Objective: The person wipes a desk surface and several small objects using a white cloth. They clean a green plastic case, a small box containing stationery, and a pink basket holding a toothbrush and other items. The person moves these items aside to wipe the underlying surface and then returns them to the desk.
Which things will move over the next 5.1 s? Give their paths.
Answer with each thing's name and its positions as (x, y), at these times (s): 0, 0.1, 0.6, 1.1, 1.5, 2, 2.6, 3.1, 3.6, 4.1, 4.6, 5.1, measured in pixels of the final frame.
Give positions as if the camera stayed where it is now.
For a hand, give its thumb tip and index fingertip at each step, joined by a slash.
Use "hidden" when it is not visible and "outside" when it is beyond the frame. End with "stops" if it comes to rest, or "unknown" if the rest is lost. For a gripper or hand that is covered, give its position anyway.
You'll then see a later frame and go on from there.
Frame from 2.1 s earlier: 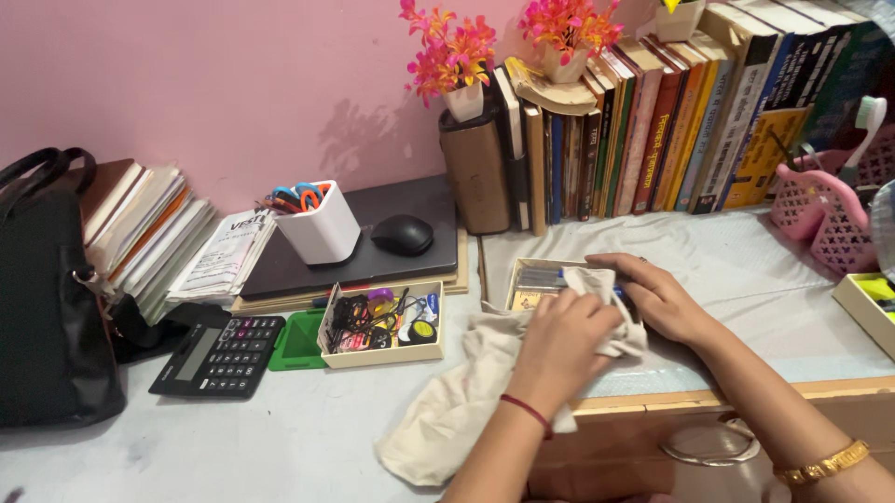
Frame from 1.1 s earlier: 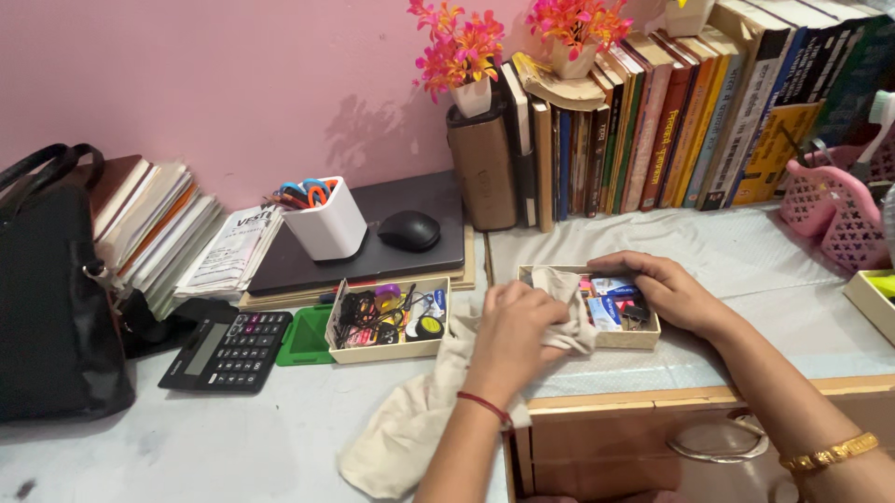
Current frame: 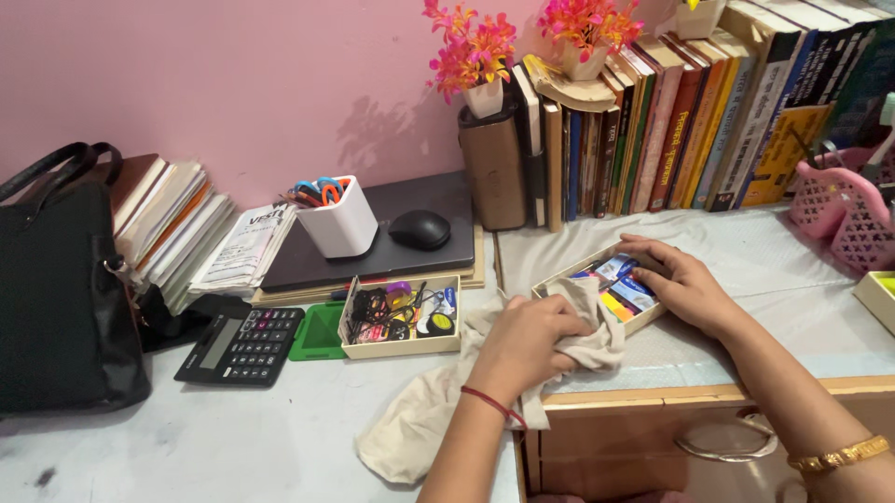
white cloth: (454, 384) (451, 384) (449, 385) (446, 381) (442, 379) (473, 384) (448, 379) (479, 387) (438, 388) (459, 375) (459, 369) (435, 393)
small cream box of stationery: (604, 296) (605, 296) (606, 298) (611, 305) (609, 303) (625, 304) (622, 306) (607, 290) (615, 320) (614, 319) (614, 319) (620, 306)
left hand: (577, 367)/(589, 335) (569, 362)/(584, 334) (567, 364)/(592, 344) (555, 356)/(583, 339) (566, 352)/(575, 330) (610, 369)/(619, 342) (563, 368)/(581, 339) (609, 365)/(615, 331) (532, 331)/(549, 303) (590, 362)/(586, 356) (580, 357)/(581, 353) (494, 287)/(497, 289)
right hand: (638, 275)/(618, 251) (637, 275)/(616, 252) (641, 264)/(634, 249) (641, 265)/(622, 252) (637, 261)/(634, 246) (647, 271)/(622, 247) (637, 265)/(619, 246) (635, 285)/(614, 245) (651, 303)/(603, 269) (653, 299)/(602, 268) (648, 300)/(602, 268) (658, 290)/(619, 249)

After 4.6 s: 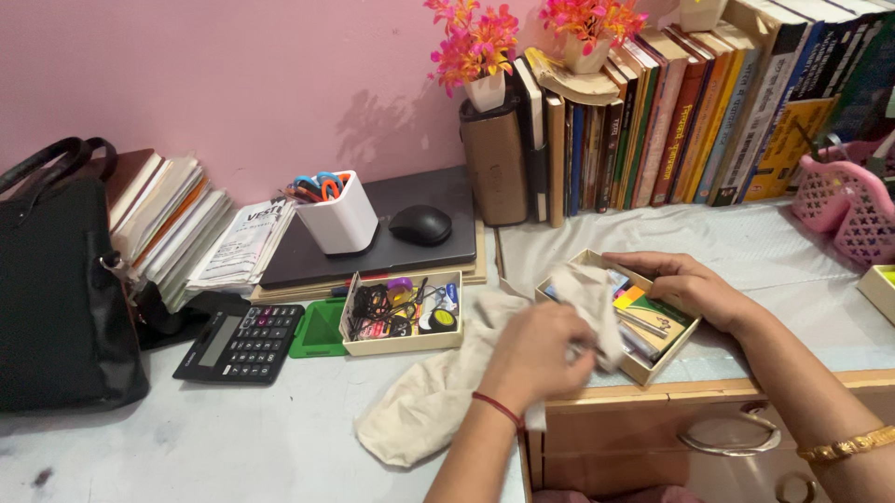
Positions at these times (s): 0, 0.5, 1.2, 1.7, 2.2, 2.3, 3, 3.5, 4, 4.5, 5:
white cloth: (464, 366) (439, 391) (462, 372) (552, 353) (539, 379) (540, 373) (545, 347) (585, 358) (584, 371) (599, 377) (617, 356)
small cream box of stationery: (618, 316) (624, 303) (546, 305) (533, 258) (499, 293) (501, 279) (611, 294) (621, 292) (622, 294) (629, 306) (625, 299)
left hand: (586, 353)/(586, 350) (498, 284)/(501, 286) (470, 274)/(501, 257) (505, 281)/(543, 252) (472, 283)/(508, 263) (475, 279)/(514, 256) (486, 275)/(495, 282) (594, 320)/(576, 288) (611, 345)/(616, 325) (615, 344)/(610, 325) (617, 368)/(624, 351)
right hand: (653, 297)/(606, 264) (663, 286)/(623, 245) (586, 304)/(571, 263) (570, 255)/(564, 218) (531, 290)/(511, 260) (539, 281)/(520, 248) (649, 285)/(631, 255) (653, 276)/(618, 247) (655, 279)/(617, 250) stops

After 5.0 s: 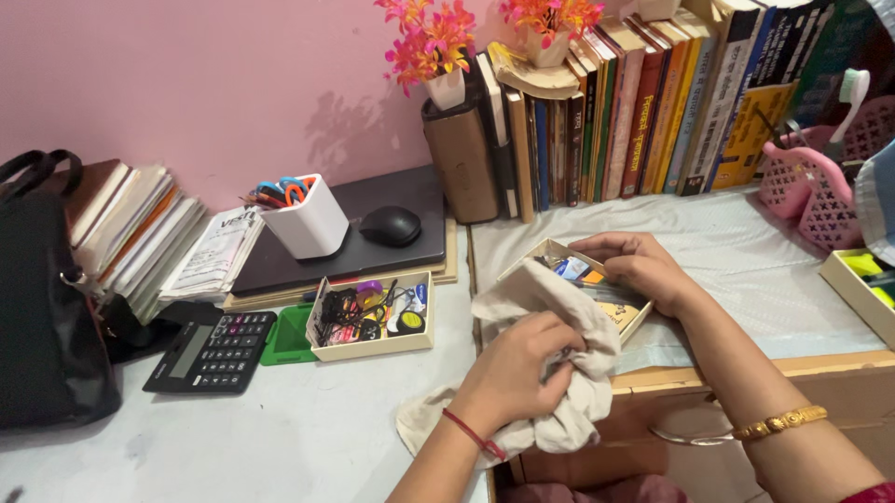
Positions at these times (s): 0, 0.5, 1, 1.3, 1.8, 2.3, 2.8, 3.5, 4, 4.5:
white cloth: (566, 356) (543, 356) (575, 358) (524, 352) (545, 381) (540, 369) (524, 358) (519, 358) (517, 374) (457, 398)
small cream box of stationery: (585, 296) (582, 296) (572, 289) (583, 299) (578, 301) (584, 298) (581, 301) (599, 339) (591, 339) (579, 337)
left hand: (566, 368)/(573, 351) (534, 337)/(546, 324) (573, 360)/(575, 353) (515, 320)/(514, 310) (548, 347)/(554, 340) (528, 326)/(533, 313) (517, 322)/(523, 315) (520, 303)/(521, 272) (512, 307)/(507, 309) (442, 296)/(435, 319)
right hand: (612, 277)/(573, 251) (609, 276)/(572, 250) (604, 274)/(572, 248) (610, 279)/(571, 252) (610, 281)/(570, 253) (611, 280)/(572, 252) (610, 281)/(571, 254) (613, 301)/(567, 285) (608, 299)/(570, 281) (606, 304)/(571, 289)

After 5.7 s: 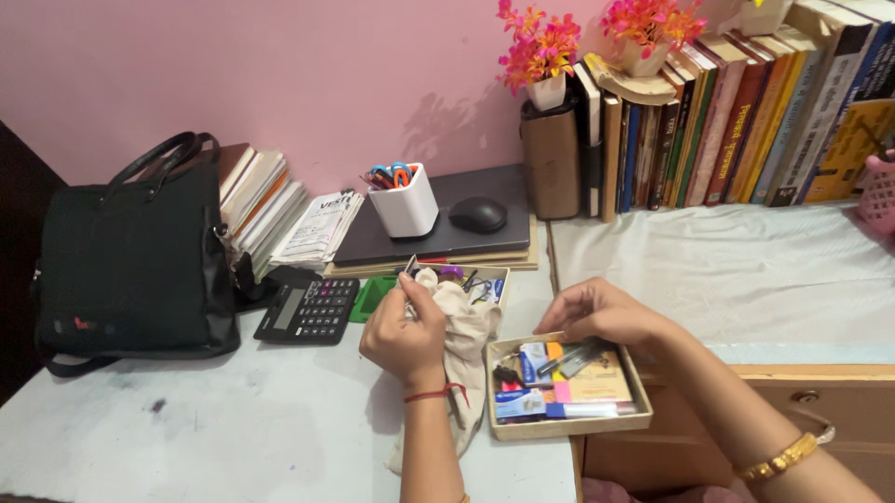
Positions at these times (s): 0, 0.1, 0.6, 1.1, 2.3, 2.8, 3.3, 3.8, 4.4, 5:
white cloth: (461, 342) (459, 331) (393, 355) (539, 262) (704, 338) (615, 241) (636, 304) (531, 267) (538, 303) (590, 228)
small cream box of stationery: (566, 384) (534, 379) (494, 352) (474, 359) stops
left hand: (403, 275)/(414, 304) (402, 272)/(412, 305) (446, 272)/(449, 306) (547, 302)/(506, 233) (725, 289)/(683, 253) (642, 267)/(595, 250) (630, 251)/(608, 257) (658, 266)/(641, 246) (649, 260)/(629, 254) (665, 267)/(644, 246)
right hand: (565, 341)/(547, 333) (542, 337)/(526, 328) (494, 308)/(504, 290) (550, 258)/(547, 237) (684, 306)/(683, 256) (582, 256)/(596, 216) (623, 327)/(611, 289) (576, 263)/(549, 254) (605, 312)/(581, 298) (617, 253)/(617, 244)

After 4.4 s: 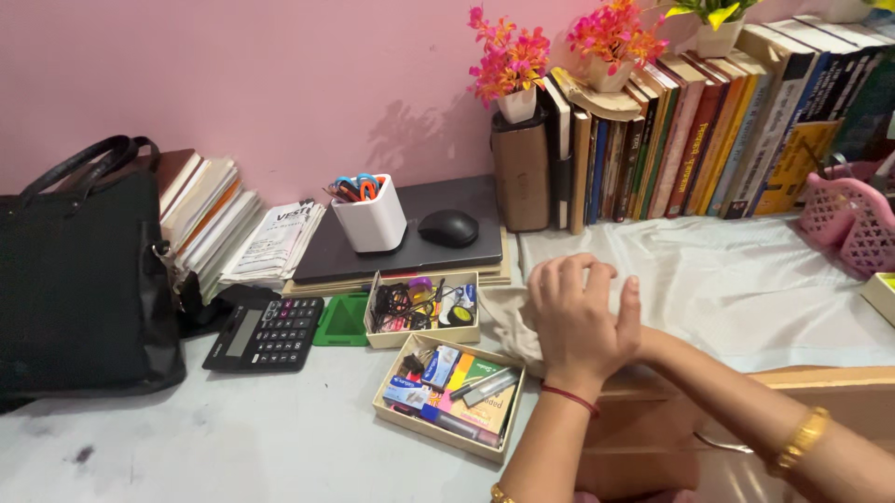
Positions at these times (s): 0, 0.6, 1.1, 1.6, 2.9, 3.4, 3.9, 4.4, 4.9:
white cloth: (515, 321) (567, 247) (623, 360) (646, 263) (578, 255) (692, 253) (681, 250) (736, 233) (742, 254)
left hand: (634, 282)/(612, 276) (650, 290)/(629, 269) (655, 293)/(632, 271) (603, 274)/(576, 267) (604, 284)/(555, 268) (623, 285)/(596, 284) (597, 276)/(579, 280) (740, 269)/(737, 234) (795, 261)/(759, 243)
right hand: (583, 329)/(557, 315) (595, 272)/(594, 262) (631, 334)/(604, 312) (635, 313)/(625, 265) (570, 306)/(555, 271) (661, 267)/(690, 266) (679, 291)/(665, 263) (733, 246)/(747, 241) (734, 274)/(747, 240)

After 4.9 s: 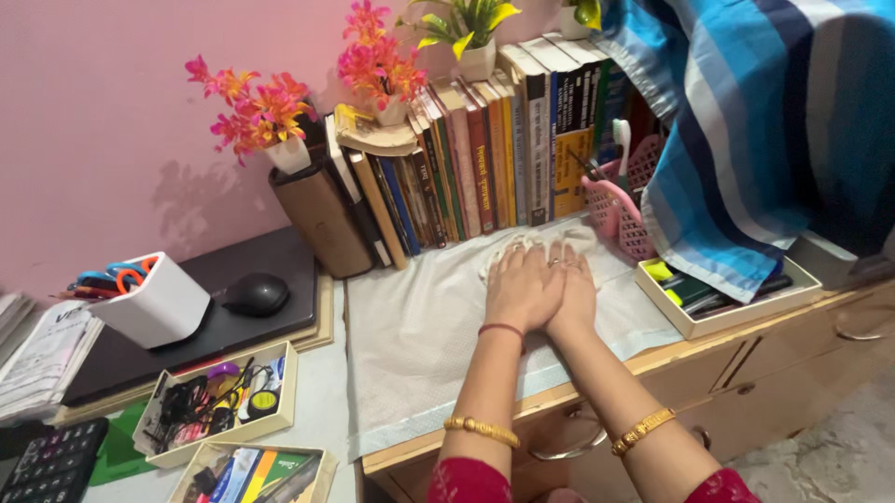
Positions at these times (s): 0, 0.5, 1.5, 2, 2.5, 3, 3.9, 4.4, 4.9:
white cloth: (531, 263) (532, 282) (598, 295) (500, 313) (393, 323) (366, 307) (424, 300) (407, 297) (423, 312)
left hand: (560, 266)/(540, 251) (568, 295)/(533, 269) (614, 319)/(591, 296) (494, 348)/(471, 315) (397, 352)/(366, 329) (392, 352)/(349, 331) (403, 349)/(369, 333) (415, 360)/(364, 336) (407, 355)/(351, 340)
right hand: (534, 281)/(540, 247) (536, 307)/(535, 272) (579, 321)/(590, 283) (473, 349)/(480, 306) (383, 357)/(381, 319) (341, 339)/(354, 302) (395, 320)/(407, 288) (394, 313)/(406, 286) (404, 337)/(420, 313)

